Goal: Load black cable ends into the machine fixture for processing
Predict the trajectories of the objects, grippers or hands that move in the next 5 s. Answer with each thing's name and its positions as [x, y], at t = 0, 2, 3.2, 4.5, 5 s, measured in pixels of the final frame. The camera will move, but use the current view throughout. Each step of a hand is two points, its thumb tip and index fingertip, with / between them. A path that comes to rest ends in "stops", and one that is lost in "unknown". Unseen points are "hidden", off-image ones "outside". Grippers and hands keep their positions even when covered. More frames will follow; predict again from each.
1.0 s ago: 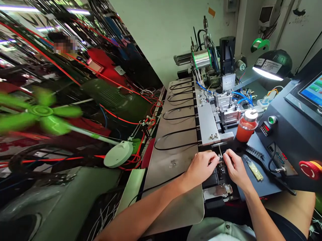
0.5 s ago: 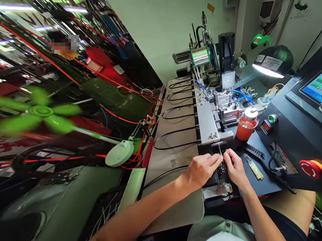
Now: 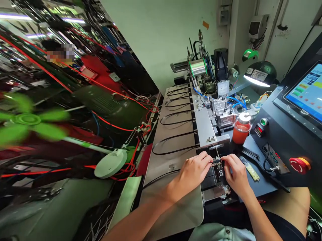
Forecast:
black cable: [144, 187] [146, 162] [156, 180] [151, 175] [147, 170]
right hand: [228, 163]/[221, 161] [238, 168]/[233, 170] [227, 167]/[226, 175] [221, 157]/[224, 165] [221, 156]/[225, 165]

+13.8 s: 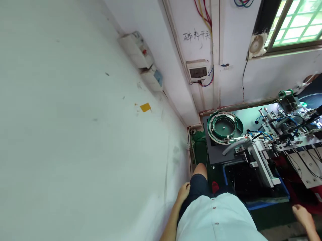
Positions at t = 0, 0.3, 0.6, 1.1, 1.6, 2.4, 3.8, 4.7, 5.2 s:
left hand: [194, 184]/[192, 182] [199, 158]/[198, 158] [204, 129]/[202, 132] [207, 123]/[207, 126] [205, 125]/[205, 128] [215, 119]/[216, 120] [223, 118]/[222, 117] [229, 134]/[229, 137] [231, 135]/[229, 138]
right hand: [292, 206]/[290, 208] [242, 201]/[241, 206] [222, 149]/[221, 150] [225, 140]/[223, 140] [224, 126]/[225, 127] [229, 115]/[229, 118] [233, 137]/[232, 142] [231, 134]/[231, 138] [230, 134]/[230, 138]

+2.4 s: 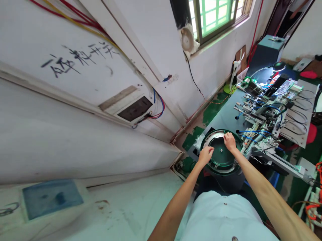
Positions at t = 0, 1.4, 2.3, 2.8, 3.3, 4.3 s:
left hand: [212, 151]/[214, 150] [216, 140]/[214, 139] [249, 163]/[247, 162] [254, 166]/[251, 168] [251, 166]/[249, 168] [233, 168]/[233, 166]
right hand: [222, 135]/[223, 136] [257, 165]/[255, 168] [251, 163]/[250, 163] [253, 165]/[251, 166] [251, 167]/[248, 165] [237, 157]/[238, 155]

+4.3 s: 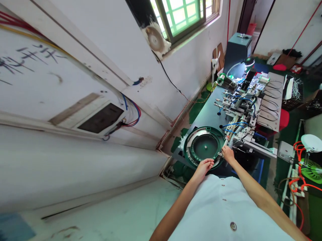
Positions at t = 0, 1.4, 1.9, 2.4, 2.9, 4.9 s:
left hand: [213, 163]/[213, 161] [216, 155]/[221, 157] [222, 163]/[224, 163] [194, 166]/[197, 166] [189, 168]/[192, 167] [192, 170]/[196, 169]
right hand: [220, 151]/[221, 150] [218, 161]/[215, 162] [219, 163]/[218, 165] [223, 164]/[223, 166] [222, 156]/[223, 158] [216, 163]/[218, 161]

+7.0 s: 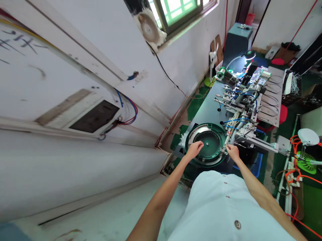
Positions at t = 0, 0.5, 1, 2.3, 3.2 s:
left hand: [204, 146]/[204, 147] [214, 148]/[214, 148] [215, 150]/[216, 150] [193, 134]/[194, 135] [217, 151]/[215, 149]
right hand: [224, 147]/[226, 147] [223, 148]/[224, 147] [221, 150]/[218, 149] [226, 147]/[227, 149] [221, 147]/[219, 148]

